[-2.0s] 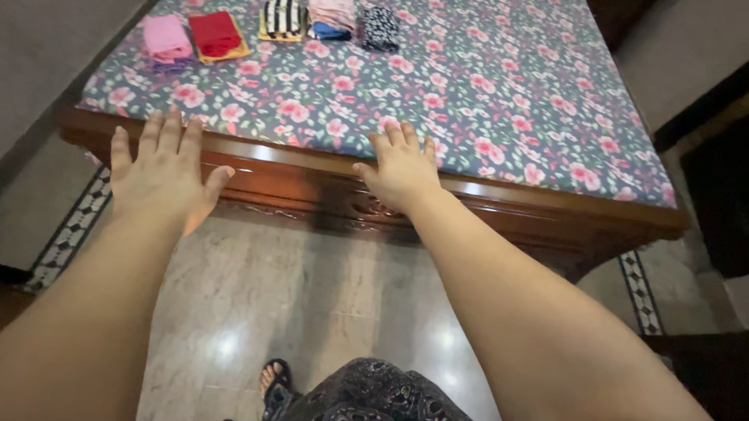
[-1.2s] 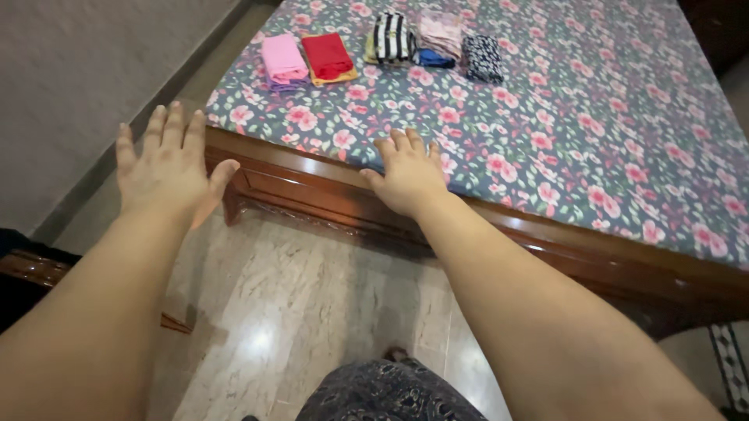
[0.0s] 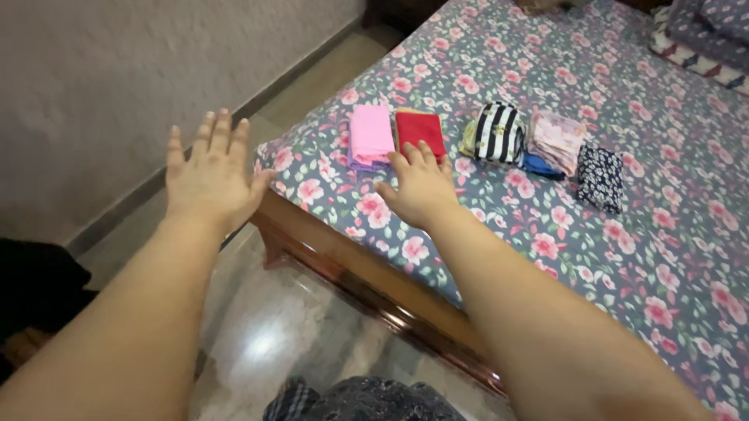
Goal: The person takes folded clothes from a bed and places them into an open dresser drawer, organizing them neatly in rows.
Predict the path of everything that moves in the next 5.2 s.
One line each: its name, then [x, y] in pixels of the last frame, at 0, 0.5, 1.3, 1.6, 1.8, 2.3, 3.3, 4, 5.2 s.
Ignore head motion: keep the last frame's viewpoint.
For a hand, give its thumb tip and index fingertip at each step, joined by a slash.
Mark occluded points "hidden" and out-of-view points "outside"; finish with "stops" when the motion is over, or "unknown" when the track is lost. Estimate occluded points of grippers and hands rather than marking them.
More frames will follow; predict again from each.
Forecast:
folded red cloth: [420, 133] [420, 133] [420, 133] [420, 133] [420, 133] [420, 133] [406, 137] [413, 127] [460, 205]
left hand: [272, 173]/[239, 120] [262, 124]/[240, 73] [297, 93]/[286, 52] [328, 88]/[319, 51] [345, 92]/[340, 58] [377, 111]/[374, 84] [398, 113]/[397, 87] [377, 102]/[379, 69] [431, 145]/[454, 112]
right hand: [378, 188]/[394, 151] [351, 145]/[367, 116] [360, 119]/[376, 99] [376, 120]/[392, 101] [388, 124]/[404, 110] [408, 146]/[430, 138] [407, 143]/[414, 138] [414, 133]/[420, 128] [455, 209]/[471, 211]

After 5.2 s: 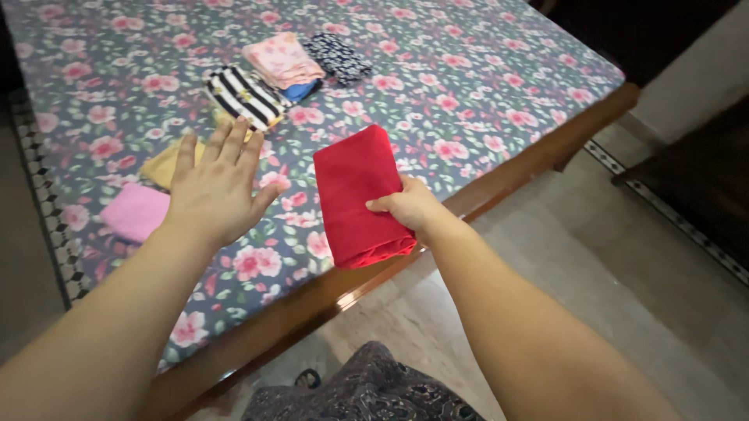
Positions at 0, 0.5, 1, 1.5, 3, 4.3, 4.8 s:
folded red cloth: [363, 196] [465, 204] [550, 193] [568, 167] [653, 140] [717, 113] outside
left hand: [281, 183]/[255, 132] [380, 193]/[364, 141] [475, 183]/[470, 135] [493, 147]/[493, 107] [573, 124]/[582, 87] [637, 106]/[648, 74] [736, 103]/[746, 71]
right hand: [370, 205]/[372, 189] [463, 211]/[458, 194] [539, 201]/[535, 185] [560, 180]/[562, 174] [644, 157]/[647, 155] [705, 132]/[706, 132] outside

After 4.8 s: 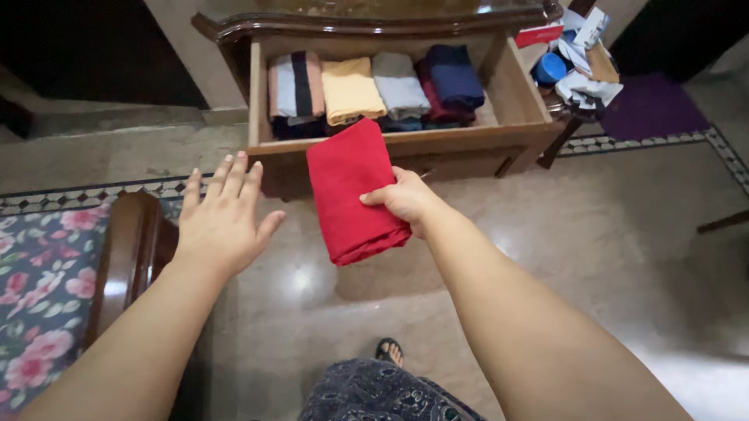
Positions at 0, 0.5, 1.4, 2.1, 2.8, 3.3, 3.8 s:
folded red cloth: [357, 192] [385, 81] outside [384, 19] [390, 45] [356, 37] [356, 37]
left hand: [280, 214]/[254, 163] [309, 146]/[286, 101] [335, 72]/[317, 41] [364, 82]/[348, 55] [385, 109]/[371, 84] [401, 120]/[390, 96] [386, 115]/[375, 93]
right hand: [364, 198]/[366, 177] [385, 145]/[388, 132] [401, 76]/[396, 70] [392, 94]/[386, 86] [395, 103]/[391, 101] [398, 109]/[404, 88] [404, 112]/[413, 96]

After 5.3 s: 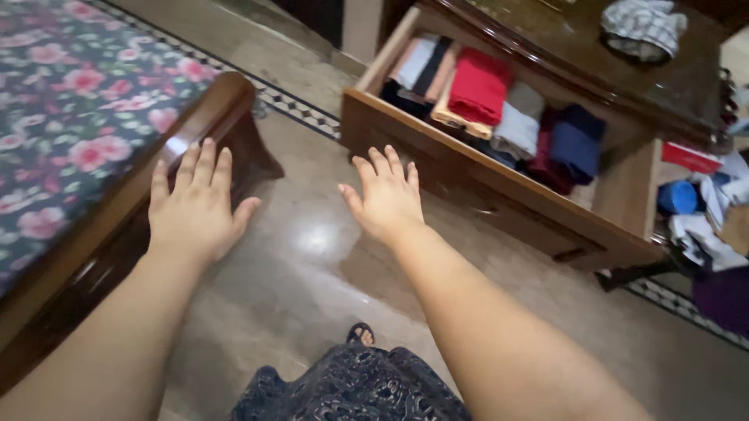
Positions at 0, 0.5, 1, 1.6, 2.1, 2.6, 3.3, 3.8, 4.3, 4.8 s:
left hand: [254, 202]/[222, 148] [111, 293]/[40, 245] outside outside outside unknown
right hand: [343, 190]/[358, 159] [233, 248]/[243, 201] [98, 363]/[107, 294] outside outside outside outside outside unknown

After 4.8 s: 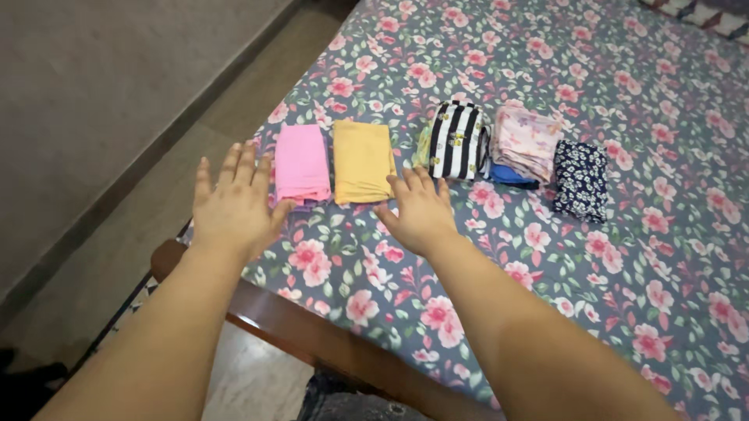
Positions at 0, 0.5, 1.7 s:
left hand: [289, 202]/[264, 152] [318, 165]/[304, 126] [339, 153]/[331, 119]
right hand: [378, 212]/[392, 177] [375, 187]/[389, 163] [360, 166]/[395, 164]

